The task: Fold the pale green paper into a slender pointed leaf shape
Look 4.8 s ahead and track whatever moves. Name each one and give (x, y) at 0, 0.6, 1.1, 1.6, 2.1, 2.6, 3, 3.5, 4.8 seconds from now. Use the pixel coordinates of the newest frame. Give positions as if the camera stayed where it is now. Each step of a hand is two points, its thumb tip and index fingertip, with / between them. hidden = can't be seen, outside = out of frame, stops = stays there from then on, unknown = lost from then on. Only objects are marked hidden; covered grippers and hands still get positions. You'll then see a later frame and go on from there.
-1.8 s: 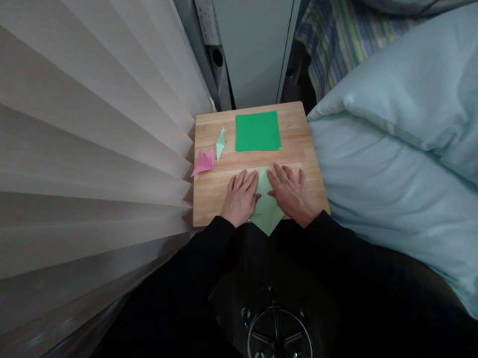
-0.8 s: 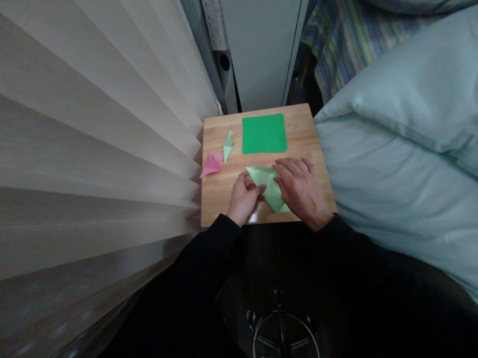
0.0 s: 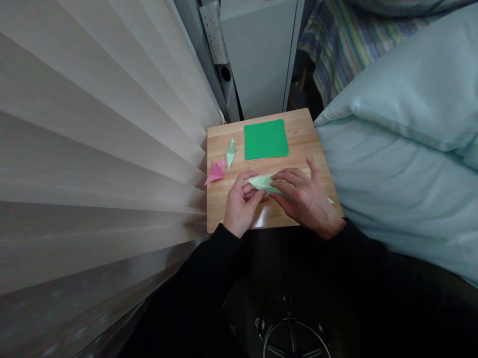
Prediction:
large pale green origami paper: (270, 186) (275, 226) (275, 224) (280, 233) (284, 238) (286, 217) (289, 224) (286, 226) (291, 235)
left hand: (269, 190)/(259, 176) (273, 199)/(273, 201) (272, 201)/(269, 199) (275, 198)/(272, 201) (269, 192)/(261, 199) (267, 200)/(265, 189) (274, 202)/(269, 190) (269, 195)/(262, 195) (268, 198)/(265, 196)
right hand: (273, 192)/(269, 190) (273, 192)/(270, 182) (274, 185)/(276, 196) (268, 192)/(274, 199) (271, 195)/(273, 194) (274, 196)/(269, 188) (274, 195)/(276, 196) (275, 197)/(276, 199) (271, 200)/(268, 205)

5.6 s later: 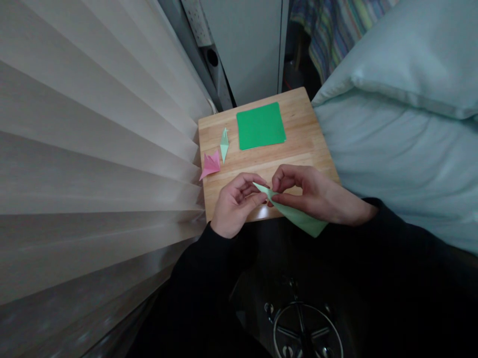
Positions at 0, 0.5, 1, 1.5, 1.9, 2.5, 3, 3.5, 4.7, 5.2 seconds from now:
large pale green origami paper: (295, 215) (294, 213) (297, 217) (295, 209) (293, 203) (292, 204) (294, 208) (292, 189) (291, 211) (292, 215)
left hand: (270, 195)/(263, 186) (271, 200)/(264, 195) (273, 200)/(264, 196) (274, 201)/(268, 195) (275, 197)/(268, 193) (274, 187)/(265, 182) (273, 187)/(264, 185) (269, 184)/(262, 183) (270, 182)/(266, 190) (268, 186)/(265, 184)
right hand: (266, 197)/(277, 195) (272, 203)/(277, 200) (273, 202)/(277, 204) (275, 197)/(279, 201) (273, 195)/(278, 200) stops

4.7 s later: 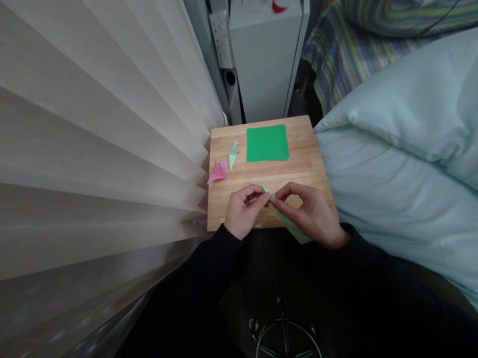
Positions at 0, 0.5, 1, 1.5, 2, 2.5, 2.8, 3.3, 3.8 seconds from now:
large pale green origami paper: (290, 222) (291, 225) (293, 227) (292, 230) (292, 228) (291, 226) (292, 229) (287, 231) (292, 228)
left hand: (274, 193)/(269, 200) (273, 196)/(269, 194) (274, 196)/(267, 196) (276, 197)/(269, 195) (273, 195)/(267, 196) (271, 193)/(266, 194) (269, 193)/(266, 195) (267, 195)/(263, 195) (278, 212)/(270, 208)
right hand: (271, 200)/(275, 206) (272, 203)/(275, 207) (272, 203)/(276, 208) (269, 202)/(269, 208) (269, 202)/(273, 208) (268, 201)/(275, 211) (269, 203)/(274, 210) (272, 213)/(278, 205) (273, 211)/(276, 213)

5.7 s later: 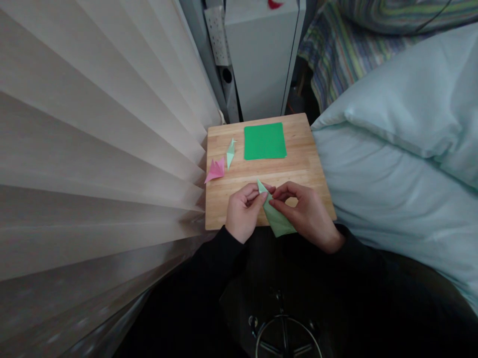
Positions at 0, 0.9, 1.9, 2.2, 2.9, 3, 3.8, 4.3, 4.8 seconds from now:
large pale green origami paper: (276, 216) (274, 212) (278, 213) (278, 214) (283, 222) (282, 220) (284, 215) (269, 226) (268, 225)
left hand: (273, 192)/(273, 191) (267, 189)/(266, 187) (271, 191)/(270, 193) (271, 191)/(267, 187) (272, 192)/(270, 188) (273, 192)/(270, 187) (280, 198)/(274, 202) (271, 208)/(266, 214) (271, 208)/(271, 211)
right hand: (270, 199)/(273, 202) (266, 201)/(272, 205) (272, 199)/(274, 204) (271, 198)/(279, 190) (268, 201)/(273, 204) (269, 200)/(274, 204) (271, 198)/(282, 201) (270, 206)/(278, 209) (266, 201)/(280, 207)

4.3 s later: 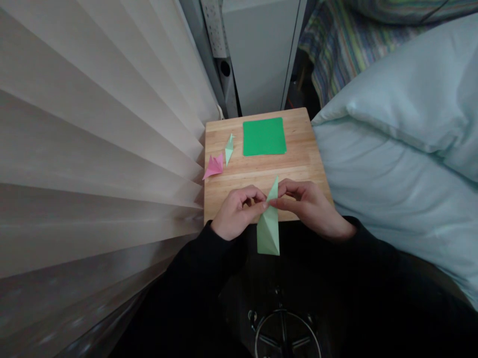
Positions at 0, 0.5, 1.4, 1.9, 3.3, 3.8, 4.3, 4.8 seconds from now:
large pale green origami paper: (269, 223) (267, 222) (259, 220) (258, 221) (266, 223) (268, 216) (272, 211) (270, 200)
left hand: (270, 204)/(266, 211) (271, 204)/(270, 207) (274, 202)/(268, 200) (279, 206)/(272, 205) (277, 197)/(277, 202) (273, 194)/(275, 199) (273, 194)/(273, 202) (267, 189)/(267, 188)
right hand: (269, 202)/(278, 205) (265, 197)/(279, 203) (267, 197)/(277, 202) (276, 183)/(287, 206) (273, 183)/(278, 193) (269, 193)/(281, 197) (277, 183)/(290, 189) (271, 196)/(272, 173)

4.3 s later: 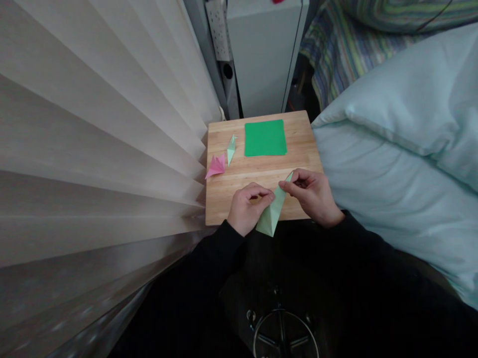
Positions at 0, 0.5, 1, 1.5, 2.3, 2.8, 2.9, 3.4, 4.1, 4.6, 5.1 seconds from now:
large pale green origami paper: (273, 210) (271, 199) (270, 192) (269, 193) (265, 190) (270, 179) (270, 179) (272, 185) (266, 178) (262, 180) (269, 195)
left hand: (273, 193)/(274, 201) (267, 188)/(268, 187) (255, 188)/(250, 187) (263, 206)/(259, 179) (259, 192)/(261, 185) (252, 183)/(254, 178) (250, 181)/(254, 177) (271, 187)/(264, 176) (263, 177)/(263, 176) (262, 176)/(259, 172) (280, 193)/(278, 198)
right hand: (277, 183)/(290, 189) (271, 195)/(272, 173) (283, 180)/(294, 190) (284, 181)/(282, 177) (268, 193)/(268, 187) (281, 180)/(280, 178) (282, 179)/(282, 177) (270, 183)/(275, 188) (276, 177)/(279, 164) (267, 179)/(271, 176) (269, 180)/(276, 185)

